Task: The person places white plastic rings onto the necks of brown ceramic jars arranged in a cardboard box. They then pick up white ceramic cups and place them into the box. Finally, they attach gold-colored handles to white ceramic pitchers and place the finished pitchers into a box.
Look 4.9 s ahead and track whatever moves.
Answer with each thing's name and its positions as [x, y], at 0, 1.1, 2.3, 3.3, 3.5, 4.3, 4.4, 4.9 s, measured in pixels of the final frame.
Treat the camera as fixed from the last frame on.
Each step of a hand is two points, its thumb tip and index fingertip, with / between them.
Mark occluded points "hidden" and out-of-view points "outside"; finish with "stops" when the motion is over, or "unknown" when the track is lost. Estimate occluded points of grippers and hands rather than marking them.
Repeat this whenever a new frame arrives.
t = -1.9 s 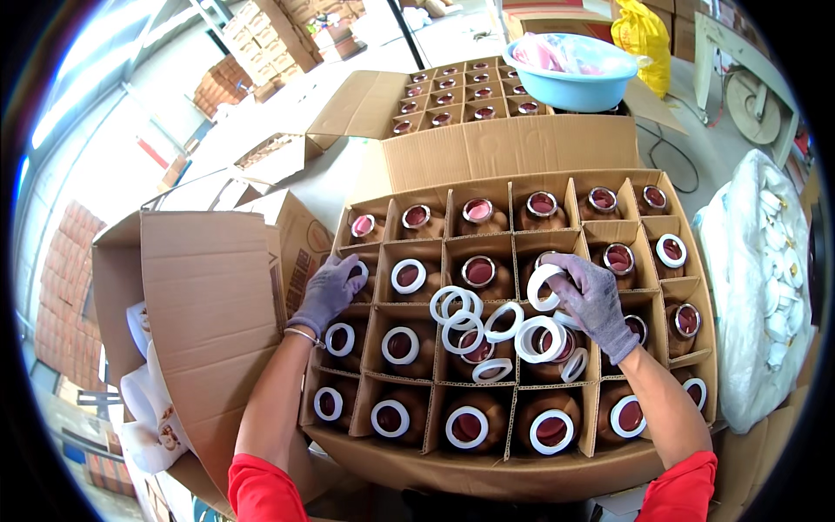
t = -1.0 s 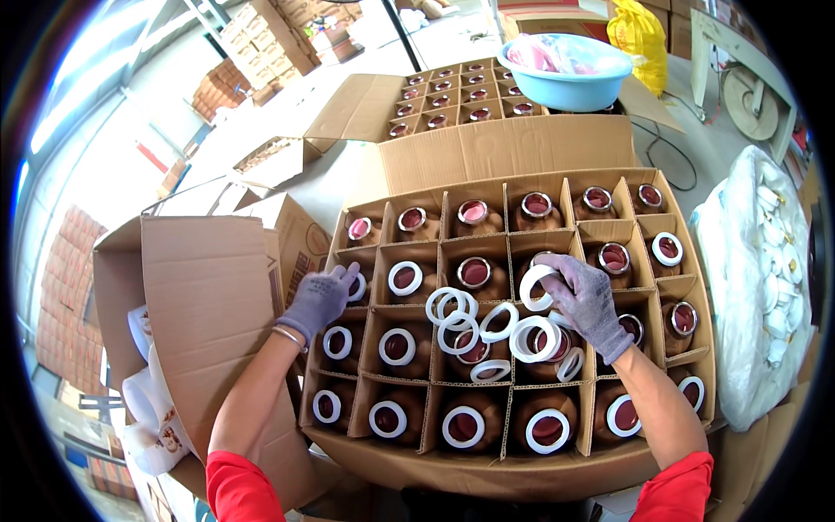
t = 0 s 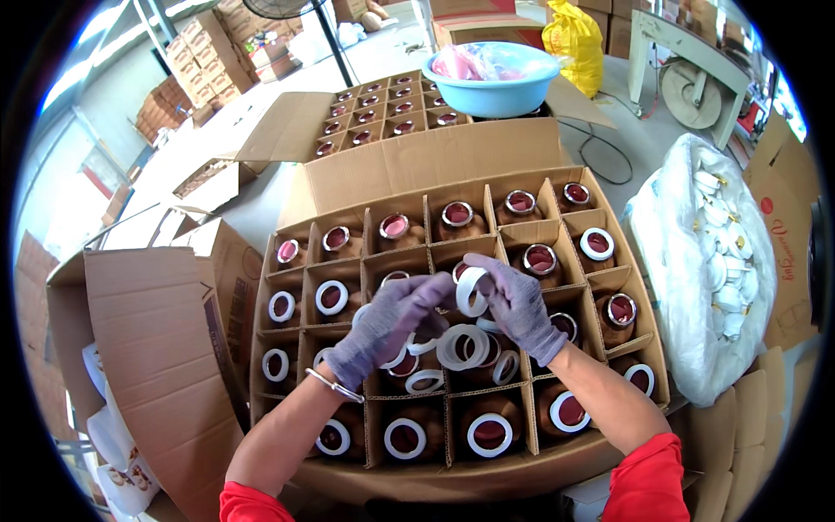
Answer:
white plastic ring: [472, 291] [514, 198] stops
white plastic ring: hidden [484, 473] [395, 223] stops
white plastic ring: [461, 347] [461, 347] [461, 347] [470, 355] [470, 353] [453, 301] [446, 304] [410, 336]
white plastic ring: hidden hidden hidden hidden hidden [462, 272] [456, 273] [475, 338]
left hand: [449, 280]/[457, 298] [443, 470]/[453, 482] [404, 244]/[399, 228] [277, 250]/[278, 253] [277, 260]/[278, 260] [413, 289]/[414, 265] [431, 306]/[427, 289] [416, 341]/[437, 320]
right hand: [482, 286]/[471, 257] [530, 214]/[521, 202] [511, 241]/[511, 199] [494, 364]/[469, 334] [493, 366]/[468, 333] [471, 284]/[468, 301] [466, 286]/[458, 300] [457, 333]/[449, 295]

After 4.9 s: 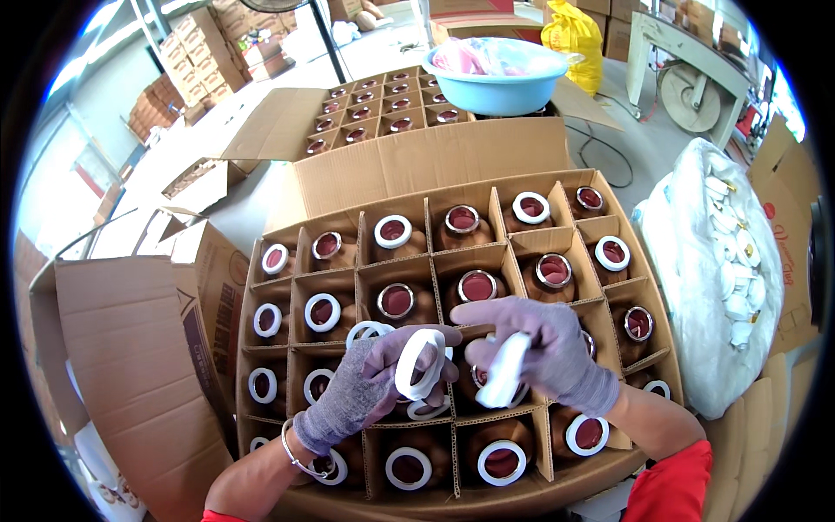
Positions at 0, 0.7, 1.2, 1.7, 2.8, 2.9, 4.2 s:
white plastic ring: [420, 364] [317, 227] [328, 244] stops
white plastic ring: [498, 368] [527, 294] [510, 319] [508, 280] [481, 284] stops
white plastic ring: hidden [548, 307] [529, 323] [552, 306] [535, 330] [533, 327] [464, 217]
white plastic ring: [509, 369] [555, 311] [536, 326] [564, 310] [576, 319] [576, 313] [581, 194]
left hand: [428, 371]/[448, 342] [303, 233]/[314, 236] [317, 243]/[307, 252] [482, 288]/[497, 279] [529, 310]/[561, 266] [528, 306]/[558, 263] [454, 226]/[443, 211]
right hand: [475, 360]/[465, 316] [546, 296]/[542, 285] [530, 326]/[521, 305] [560, 302]/[555, 288] [576, 315]/[573, 320] [577, 309]/[575, 316] [591, 184]/[592, 182]

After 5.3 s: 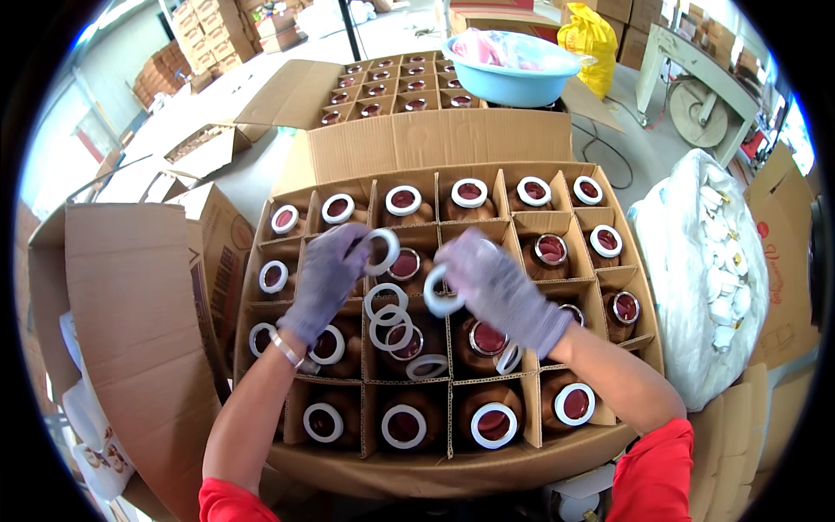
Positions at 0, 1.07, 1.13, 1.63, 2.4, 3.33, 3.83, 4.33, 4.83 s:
white plastic ring: [380, 251] [403, 262] stops
white plastic ring: [445, 290] [551, 251] stops
white plastic ring: [427, 367] [427, 367] [427, 367] [457, 367] [618, 307] stops
white plastic ring: [390, 329] [390, 329] [390, 329] [416, 348] [482, 335] [563, 320] stops
white plastic ring: [504, 310] [504, 310] [504, 310] [504, 310] [504, 310] [508, 310] [474, 279] [343, 406] [325, 405]
white plastic ring: [509, 356] [509, 356] [509, 356] [509, 356] [509, 356] [509, 356] [508, 360] [488, 330] [499, 333]
left hand: [367, 244]/[367, 241] [354, 302]/[356, 284] [360, 310]/[362, 290] [435, 366]/[428, 354] [482, 329]/[477, 315] [491, 296]/[499, 285] [455, 306]/[454, 296] [341, 430]/[339, 416] [330, 428]/[325, 414]
right hand: [453, 275]/[449, 269] [554, 250]/[548, 237] [554, 259]/[545, 240] [475, 382]/[470, 330] [629, 306]/[630, 290] [562, 372]/[571, 326] [514, 344]/[518, 329] [499, 325]/[504, 317] [517, 320]/[514, 310]

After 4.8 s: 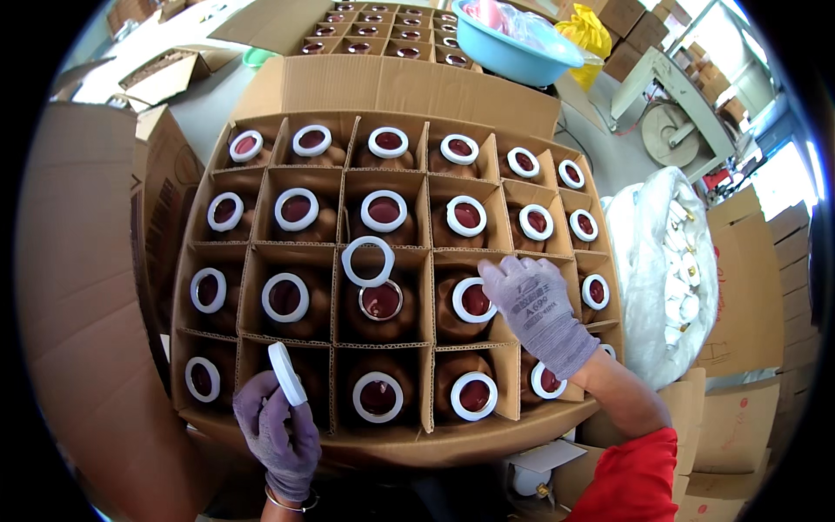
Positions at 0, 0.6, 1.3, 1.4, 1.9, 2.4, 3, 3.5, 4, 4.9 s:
white plastic ring: [287, 373] [293, 373] [290, 366] [291, 362] [287, 350] outside outside hidden hidden hidden
white plastic ring: [368, 261] [366, 261] [374, 299] [379, 299] stops
left hand: [291, 400]/[289, 384] [300, 403]/[292, 388] [302, 392]/[291, 375] [301, 388]/[290, 371] [297, 371]/[287, 360] outside outside outside outside unknown
right hand: [495, 288]/[493, 277] [408, 274]/[390, 264] [376, 367]/[367, 295] [379, 333]/[369, 279] [384, 306]/[404, 261] [432, 329]/[462, 275] [569, 276]/[569, 256] [559, 290]/[563, 270] [554, 375]/[582, 339] outside/[543, 508]

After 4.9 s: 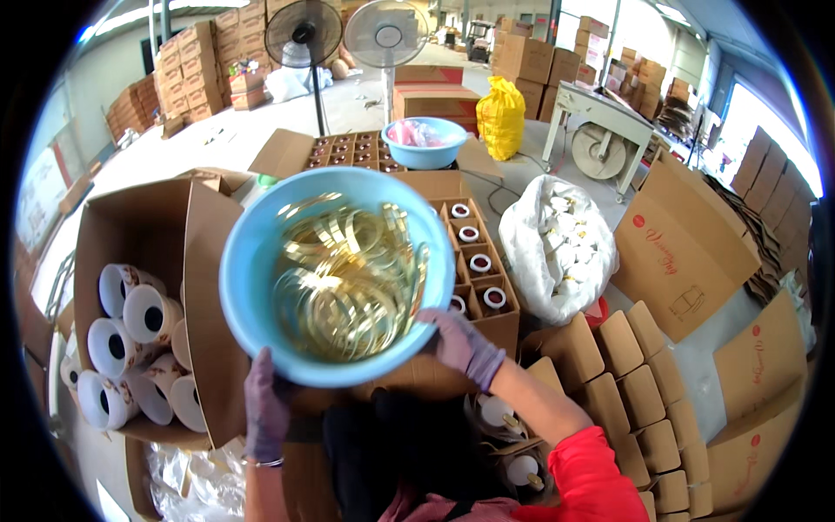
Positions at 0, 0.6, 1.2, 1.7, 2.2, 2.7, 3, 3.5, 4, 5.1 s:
blue basin of gold handles: [339, 275] [443, 198] [437, 200] stops
white printed ceramic cup: [151, 315] [151, 315] [151, 315] [151, 315] [114, 345] [111, 359] [93, 281] [296, 228] [304, 237] [279, 216]
white printed ceramic cup: [148, 315] [148, 315] [148, 315] [148, 315] [163, 313] [140, 307] [218, 178] [366, 190] [352, 239] [365, 237]
white printed ceramic cup: hidden hidden hidden hidden hidden hidden [170, 204] [349, 217] [336, 203] [336, 203]
left hand: [263, 360]/[279, 349] [287, 469]/[285, 458] [215, 514]/[208, 509] [119, 387]/[89, 372] [107, 346]/[94, 331] [93, 343]/[97, 340] [80, 301]/[86, 296] [278, 241]/[284, 244] [296, 246]/[301, 251] [125, 406]/[111, 405]
right hand: [422, 310]/[410, 310] [440, 247]/[450, 231] [414, 376]/[406, 356] [247, 399]/[227, 382] [167, 304]/[173, 302] [159, 294]/[161, 297] [242, 197]/[237, 186] [360, 229]/[373, 214] [368, 252]/[361, 250] [293, 337]/[293, 310]

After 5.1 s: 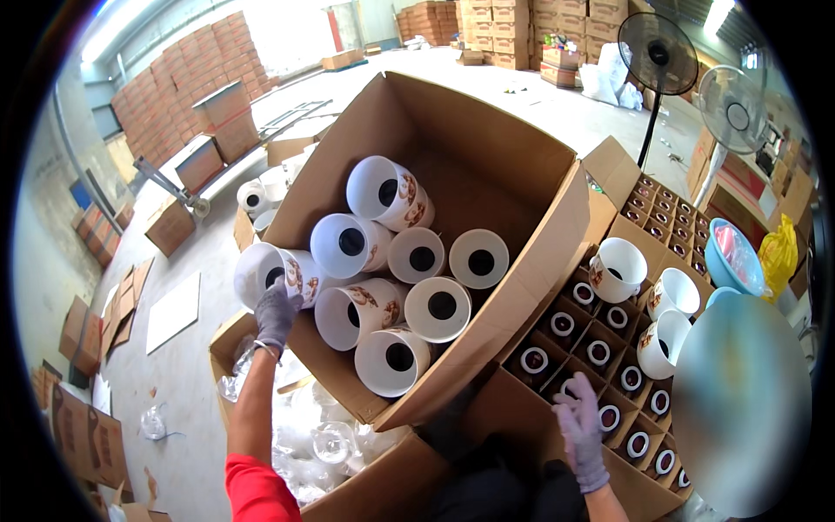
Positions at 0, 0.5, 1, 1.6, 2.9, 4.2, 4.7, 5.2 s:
white printed ceramic cup: [271, 277] [454, 380] [620, 312] [610, 308] stops
white printed ceramic cup: hidden [321, 291] [321, 291] [281, 283] [587, 354] hidden hidden hidden
white printed ceramic cup: [348, 245] [348, 245] [348, 245] [348, 245] [551, 203] [631, 280] [633, 283] [634, 287]
white printed ceramic cup: [388, 193] [388, 193] [388, 193] [388, 193] [388, 193] [384, 190] [658, 267] [695, 266]
left hand: [300, 293]/[282, 278] [434, 429]/[449, 420] [409, 385]/[421, 363] [309, 300]/[292, 279] [528, 295]/[558, 271] [379, 219]/[385, 209] [613, 323]/[599, 248] [480, 298]/[486, 267]
right hand: [562, 407]/[577, 375] [485, 436]/[527, 363] [623, 329]/[613, 321] [554, 398]/[566, 369] [562, 287]/[568, 256] [587, 316]/[589, 282] [686, 316]/[701, 282] [694, 287]/[700, 280]

